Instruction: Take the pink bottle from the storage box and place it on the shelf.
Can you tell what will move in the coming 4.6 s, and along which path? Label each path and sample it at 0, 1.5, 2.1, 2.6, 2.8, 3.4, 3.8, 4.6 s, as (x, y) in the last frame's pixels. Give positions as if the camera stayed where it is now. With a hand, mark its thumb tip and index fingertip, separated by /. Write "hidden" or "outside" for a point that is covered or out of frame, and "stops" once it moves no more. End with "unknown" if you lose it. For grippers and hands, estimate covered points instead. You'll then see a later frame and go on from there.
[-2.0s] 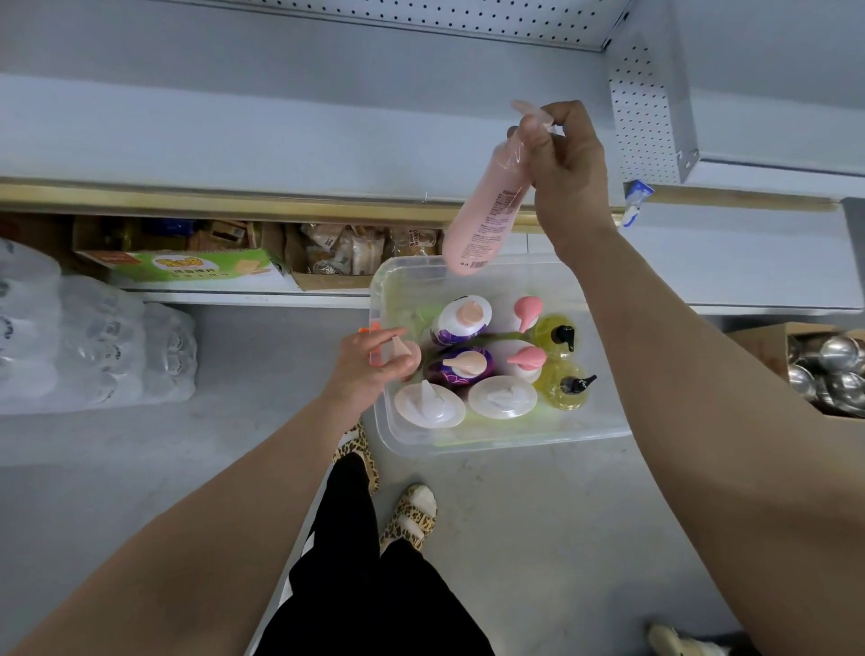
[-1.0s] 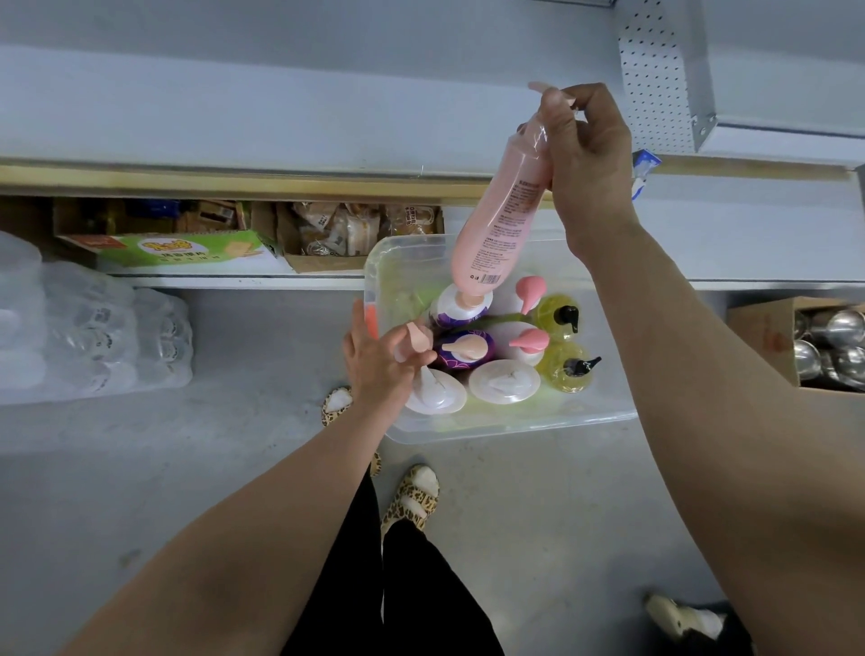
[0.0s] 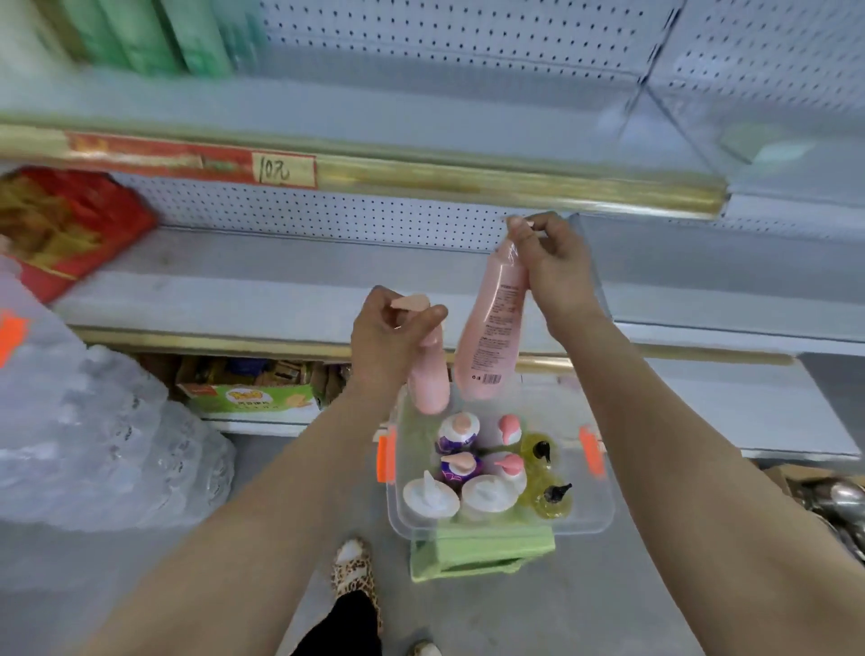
pink pump bottle: (493, 322) (238, 13) (261, 26) (276, 25) (275, 25) (279, 15) outside outside
pink pump bottle: (427, 365) (147, 29) (157, 27) (158, 24) (166, 30) (172, 28) stops
left hand: (448, 310)/(412, 314) outside outside (157, 11)/outside (166, 28)/outside (171, 35)/outside (177, 43)/(170, 4) (171, 41)/(169, 12)
right hand: (509, 215)/(513, 236) outside outside outside (257, 10)/outside (265, 19)/outside outside outside

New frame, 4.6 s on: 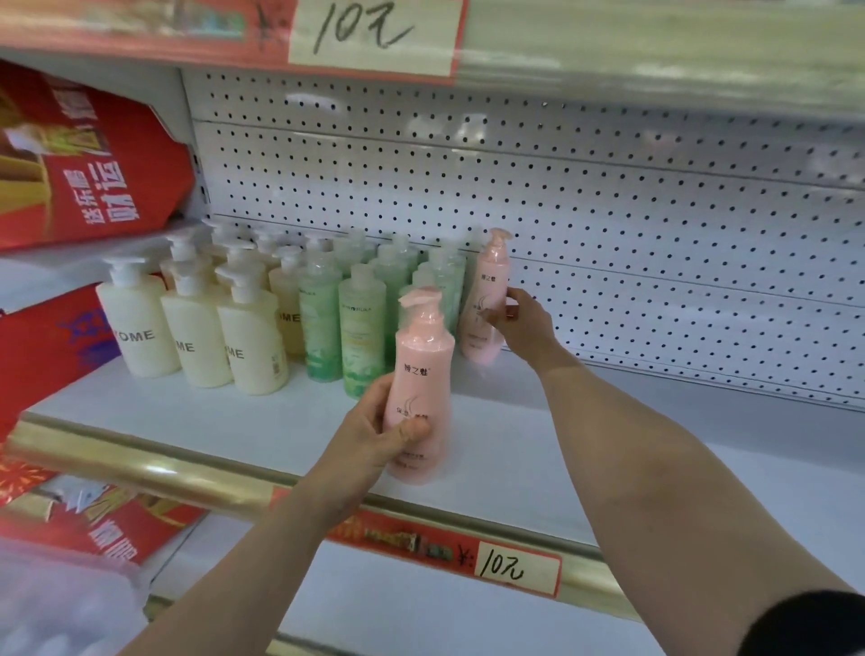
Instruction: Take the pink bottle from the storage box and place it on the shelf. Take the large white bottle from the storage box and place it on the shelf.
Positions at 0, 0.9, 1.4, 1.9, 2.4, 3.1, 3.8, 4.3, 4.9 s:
pink pump bottle: (485, 303) (469, 282) (469, 282) (469, 282) (469, 282) hidden hidden hidden hidden
pink pump bottle: (420, 396) (473, 383) (486, 332) (480, 325) (481, 327) (490, 301) stops
left hand: (427, 425)/(420, 378) (446, 358)/(416, 304) (439, 336)/(426, 295) (440, 342)/(425, 293) (440, 344)/(423, 295) (503, 384)/(465, 316) outside outside outside
right hand: (485, 310)/(498, 296) (465, 374)/(478, 351) (481, 316)/(499, 292) (474, 310)/(489, 279) (475, 313)/(490, 284) (598, 398)/(636, 349) outside outside outside

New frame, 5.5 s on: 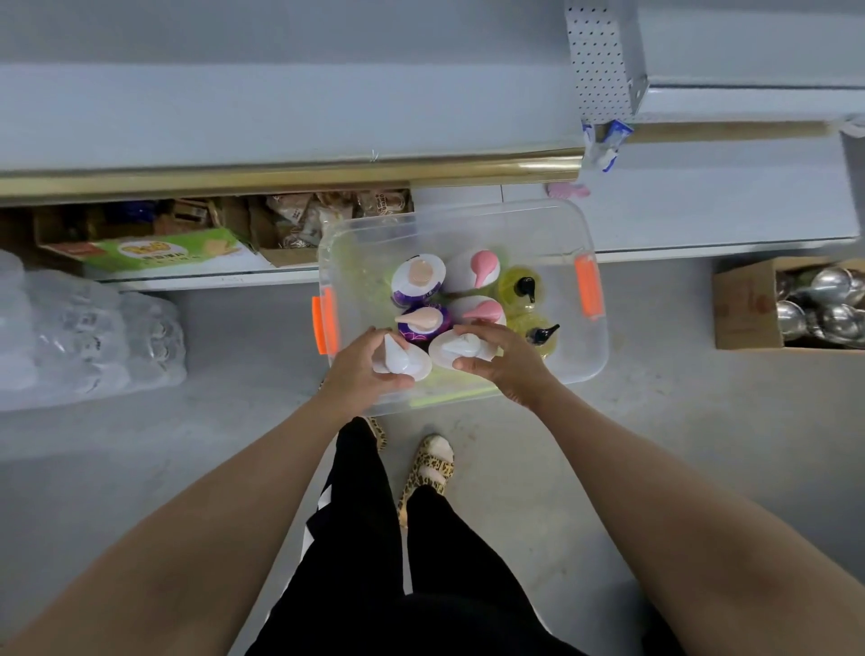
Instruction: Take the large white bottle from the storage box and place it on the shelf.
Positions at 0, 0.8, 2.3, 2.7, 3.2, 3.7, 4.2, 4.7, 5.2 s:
white Olay bottle with pink flower: (459, 350) (492, 304) hidden outside outside outside outside outside outside
white Olay bottle with green leaf: (401, 360) (389, 339) hidden hidden hidden hidden hidden hidden hidden
left hand: (413, 384)/(404, 349) (400, 249)/(392, 246) unknown
right hand: (453, 361)/(454, 330) (513, 219)/(546, 254) unknown

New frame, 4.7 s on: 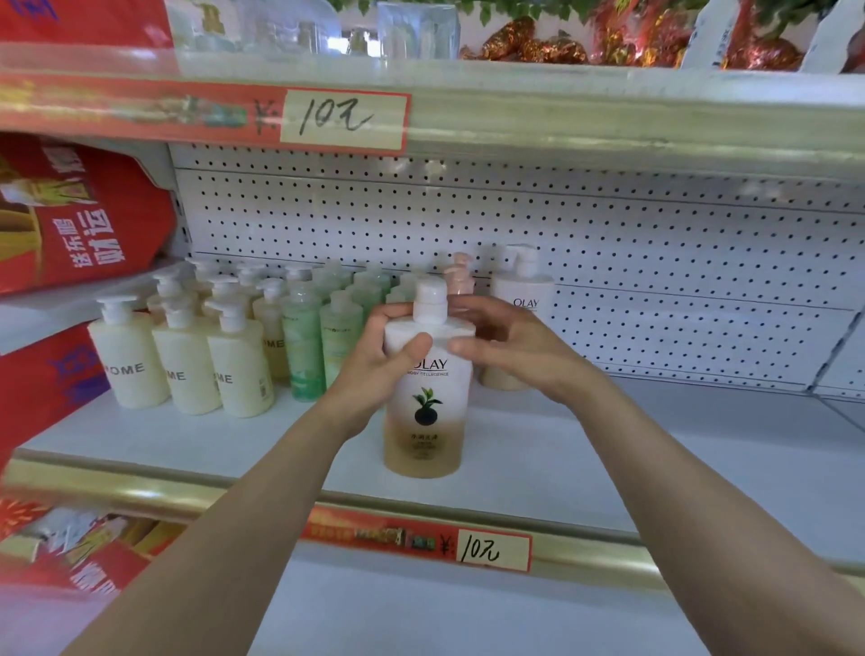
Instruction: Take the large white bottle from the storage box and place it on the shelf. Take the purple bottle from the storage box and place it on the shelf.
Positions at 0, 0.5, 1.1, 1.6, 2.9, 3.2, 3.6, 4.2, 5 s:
white Olay bottle with green leaf: (427, 394) (491, 384) (517, 358) (517, 352) (497, 332) stops
left hand: (432, 336)/(418, 312) (454, 307)/(459, 296) (425, 326)/(422, 313) (427, 324)/(424, 311) (736, 494)/(669, 447) outside/(689, 655) outside outside outside
right hand: (449, 347)/(444, 306) (485, 369)/(501, 313) (515, 332)/(526, 288) (508, 336)/(518, 294) (835, 499)/(809, 443) outside/(841, 623) outside outside outside

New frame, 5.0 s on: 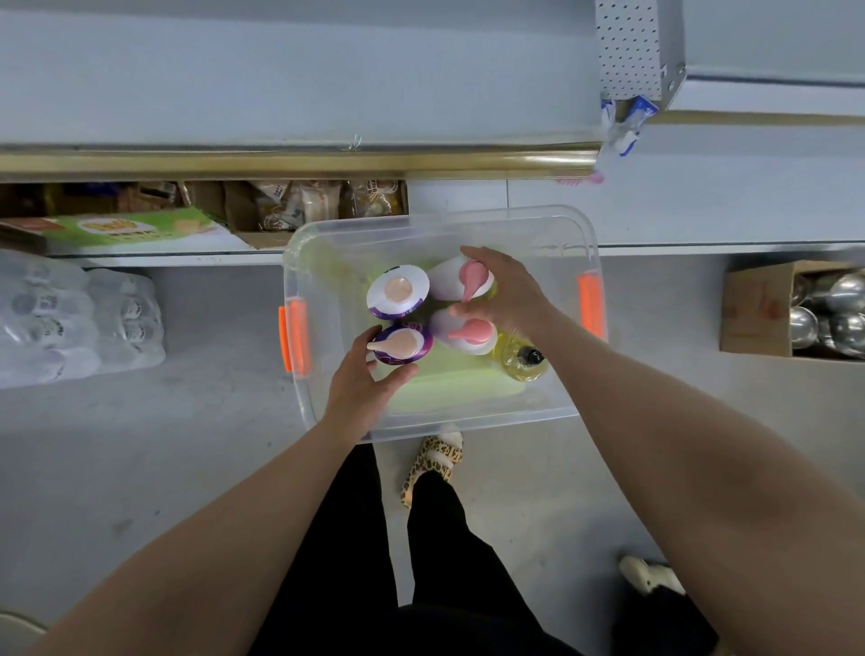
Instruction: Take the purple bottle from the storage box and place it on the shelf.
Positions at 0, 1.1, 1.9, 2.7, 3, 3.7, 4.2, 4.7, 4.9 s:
purple and white Lux bottle: (397, 293) (404, 266) hidden hidden hidden hidden hidden hidden hidden
magenta-purple Lux pump bottle: (400, 345) (383, 335) hidden hidden hidden hidden hidden hidden hidden
left hand: (416, 367)/(383, 328) (396, 334)/(368, 294) unknown
right hand: (450, 310)/(462, 246) (390, 246)/(392, 222) unknown

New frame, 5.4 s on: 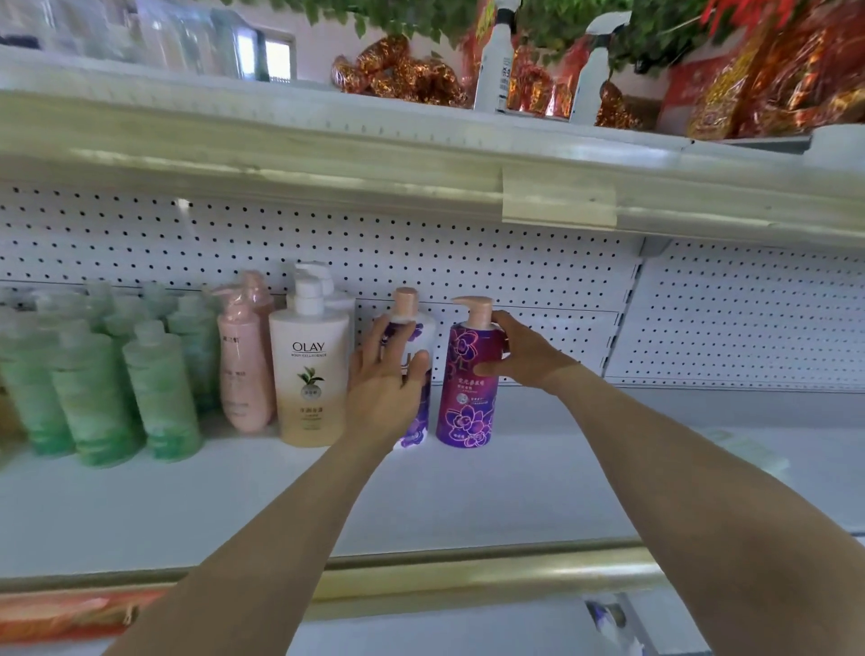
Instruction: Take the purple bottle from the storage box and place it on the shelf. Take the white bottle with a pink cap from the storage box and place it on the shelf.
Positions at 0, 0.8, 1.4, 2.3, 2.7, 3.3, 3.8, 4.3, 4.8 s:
white Dove bottle with pink cap: outside outside outside outside outside outside outside (716, 590) (620, 459)
left hand: (417, 353)/(413, 323) (550, 403)/(496, 352) outside outside outside outside outside outside (696, 614)/(605, 582)
right hand: (477, 372)/(480, 324) (629, 409)/(620, 348) outside outside outside outside outside (781, 496)/(748, 493) (639, 384)/(617, 386)

